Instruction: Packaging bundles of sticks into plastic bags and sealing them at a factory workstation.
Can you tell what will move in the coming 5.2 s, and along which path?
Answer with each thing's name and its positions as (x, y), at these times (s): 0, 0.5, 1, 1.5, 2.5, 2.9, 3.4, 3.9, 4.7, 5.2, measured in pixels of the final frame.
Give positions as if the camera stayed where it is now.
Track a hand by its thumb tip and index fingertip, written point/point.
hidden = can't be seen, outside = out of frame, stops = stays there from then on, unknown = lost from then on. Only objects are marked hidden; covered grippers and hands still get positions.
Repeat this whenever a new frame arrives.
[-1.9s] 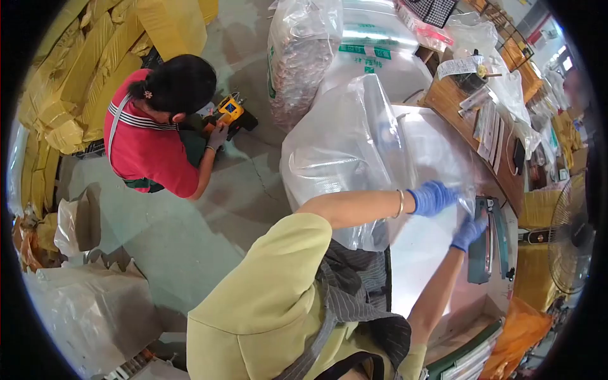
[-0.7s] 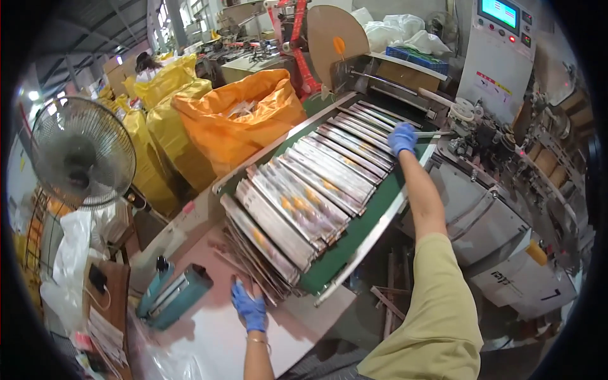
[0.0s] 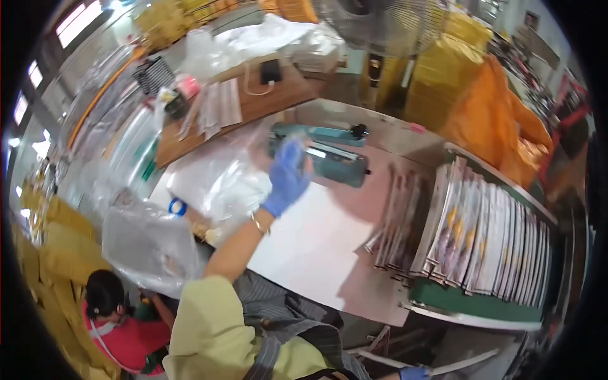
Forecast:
bundle of wrapped sticks: (470, 233) (451, 234) (432, 230) (373, 215) (320, 253) (284, 294) (272, 278) (296, 283) (316, 218) (328, 227)
small clear plastic bag: (233, 190) (233, 190) (233, 190) (233, 190) (233, 190) (233, 190) (242, 204) (290, 272) (311, 214) (329, 216)
teal heat sealer with lever: (320, 154) (320, 154) (320, 154) (320, 154) (320, 154) (320, 154) (320, 154) (320, 154) (320, 154) (300, 147)
left hand: (309, 162)/(307, 141) (282, 97)/(277, 98) (339, 219)/(339, 205) (389, 197)/(370, 191) (313, 245)/(335, 215) (229, 225)/(230, 216) (225, 253)/(225, 237) (251, 276)/(257, 270) (297, 247)/(307, 189) (337, 194)/(338, 188)
right hand: (444, 368)/(453, 371) (532, 282)/(541, 283) (493, 221)/(500, 221) (403, 190)/(415, 200) (307, 226)/(327, 191) (267, 239)/(261, 241) (259, 225)/(261, 220) (316, 318)/(318, 312) (344, 203)/(345, 184) (342, 107)/(347, 104)

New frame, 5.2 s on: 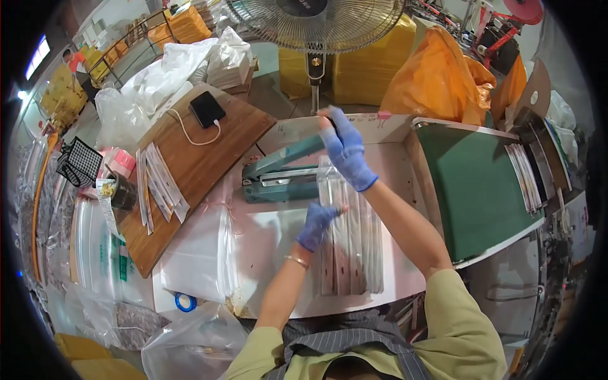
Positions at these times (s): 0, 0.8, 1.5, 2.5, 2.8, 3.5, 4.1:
bundle of wrapped sticks: (351, 237) (319, 229) (290, 267) (292, 252) stops
small clear plastic bag: (349, 228) (317, 223) (287, 262) (292, 240) stops
small clear plastic bag: hidden (202, 261) (215, 251) (225, 261) (241, 241) hidden hidden
teal heat sealer with lever: (287, 174) (314, 162) stops
left hand: (347, 205)/(342, 197) (276, 285)/(273, 278) (219, 249)/(217, 248) (218, 254)/(200, 235) (235, 275)/(227, 254) (341, 195)/(311, 181) (361, 202)/(345, 186)
right hand: (333, 122)/(334, 116) (363, 133)/(364, 132) (257, 251)/(262, 239) (265, 278)/(268, 271) (266, 213)/(276, 181) (389, 276)/(399, 266) (512, 169)/(523, 166)

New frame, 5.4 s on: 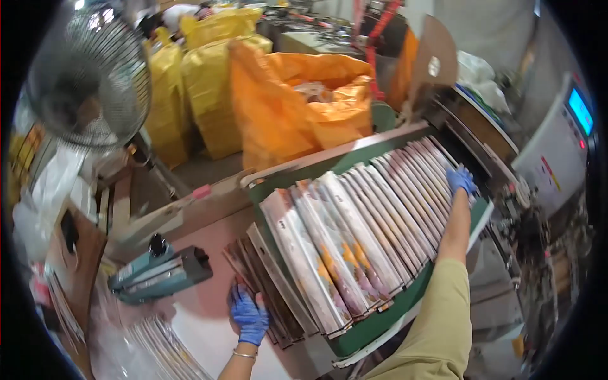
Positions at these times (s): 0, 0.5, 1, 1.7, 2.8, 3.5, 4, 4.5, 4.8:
bundle of wrapped sticks: (351, 237) (319, 264) (246, 303) outside outside outside hidden (227, 363) (181, 334)
small clear plastic bag: (119, 351) (119, 351) (119, 351) (119, 351) (171, 333) outside outside (254, 316) (202, 298)
teal heat sealer with lever: (160, 273) (160, 273) (160, 273) (160, 273) (160, 273) (160, 273) (160, 273) (160, 273) (142, 265)
left hand: (263, 293)/(240, 277) (254, 276)/(239, 259) (257, 266)/(230, 260) outside/(181, 338) outside/(218, 374) outside outside (230, 313)/(223, 302) (167, 282)/(171, 283)
right hand: (451, 164)/(466, 163) (365, 217)/(376, 207) (264, 244)/(282, 242) outside/(206, 360) (221, 365)/(213, 351) outside outside (186, 201)/(192, 186) (179, 194)/(184, 183)

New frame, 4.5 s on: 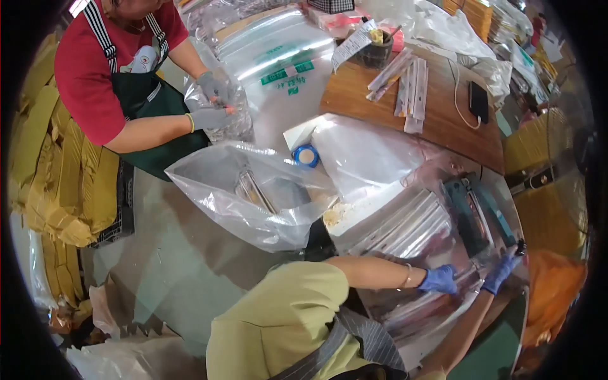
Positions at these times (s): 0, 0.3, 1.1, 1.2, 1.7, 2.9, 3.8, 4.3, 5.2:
bundle of wrapped sticks: (404, 231) (404, 231) (404, 231) (403, 233) (395, 252) (251, 216) hidden hidden hidden
small clear plastic bag: (409, 227) (409, 227) (409, 227) (408, 230) (400, 247) (251, 216) hidden hidden hidden
bundle of wrapped sticks: (429, 306) (450, 268) (436, 260) (412, 238) (404, 231) (254, 213) hidden hidden hidden
small clear plastic bag: (437, 300) (455, 259) (444, 254) (422, 233) (409, 222) (246, 209) hidden hidden hidden
small clear plastic bag: hidden hidden hidden hidden hidden (347, 159) (377, 158) (377, 183) (395, 171)
left hand: (456, 294)/(455, 281) (470, 234)/(466, 233) (457, 229)/(450, 231) (449, 219)/(442, 218) (370, 254)/(370, 208) (204, 158)/(204, 139) (379, 168)/(373, 167) (371, 157)/(372, 158) (396, 201)/(390, 199)
right hand: (522, 248)/(526, 245) (525, 240)/(526, 235) (502, 247)/(500, 247) (476, 252)/(478, 253) (404, 281)/(411, 258) (265, 272)/(271, 238) (362, 265)/(367, 255) (393, 201)/(389, 198) (413, 199)/(413, 202)

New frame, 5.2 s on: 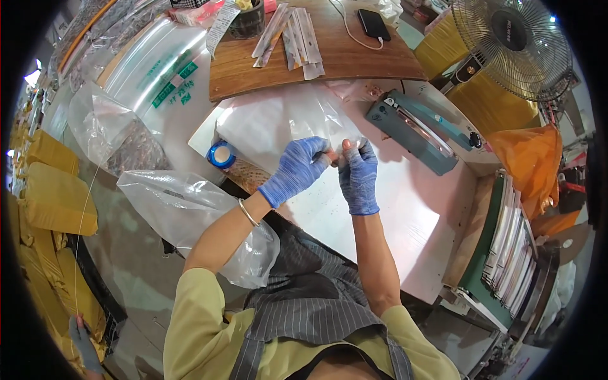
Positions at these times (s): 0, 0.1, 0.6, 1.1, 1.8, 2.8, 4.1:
bundle of wrapped sticks: (508, 247) (508, 247) (508, 247) (508, 247) (508, 247) (505, 236) (507, 218)
small clear plastic bag: (318, 123) (323, 125) (315, 137) (335, 131) (319, 129) stops
left hand: (334, 152)/(326, 153) (329, 146)/(324, 151) (292, 112)/(287, 120) (309, 149)/(328, 131) (427, 215)/(438, 194) (427, 208)/(430, 193) (449, 241)/(467, 161)
right hand: (350, 142)/(352, 145) (351, 144)/(354, 147) (359, 151)/(357, 155) (352, 129)/(380, 112) (521, 269)/(525, 277) (520, 271)/(518, 277) (441, 235)/(485, 203)

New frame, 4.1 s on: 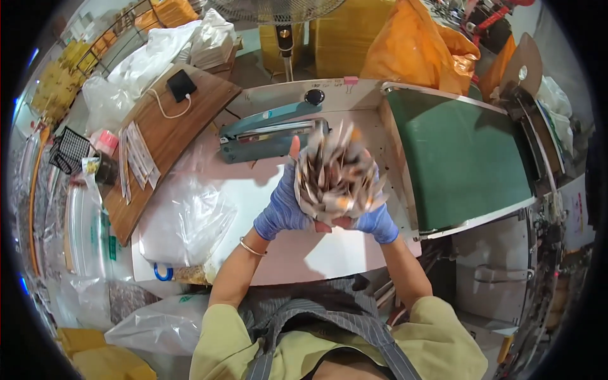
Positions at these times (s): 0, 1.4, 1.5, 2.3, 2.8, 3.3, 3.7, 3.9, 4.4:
bundle of wrapped sticks: (337, 179) (275, 292) (283, 288) (278, 241) (319, 196) (275, 199) stops
small clear plastic bag: (198, 214) (219, 223) (248, 227) (284, 219) (319, 184) (274, 190) stops
small clear plastic bag: hidden hidden hidden (172, 224) (172, 224) (172, 224) (177, 232) (181, 224) (193, 220)
left hand: (331, 229)/(296, 139) (220, 267)/(222, 256) (254, 275)/(255, 265) (231, 182)/(233, 186) (323, 176)/(314, 162) (262, 174)/(253, 169) (179, 234)/(175, 227) (182, 237)/(175, 237) (163, 213)/(165, 217)
right hand: (328, 223)/(357, 152) (252, 241)/(245, 229) (289, 263)/(283, 258) (307, 212)/(316, 195) (319, 92)/(323, 95) (312, 108)/(310, 105) (317, 108)/(314, 103) (289, 149)/(288, 137) (233, 204)/(236, 202)

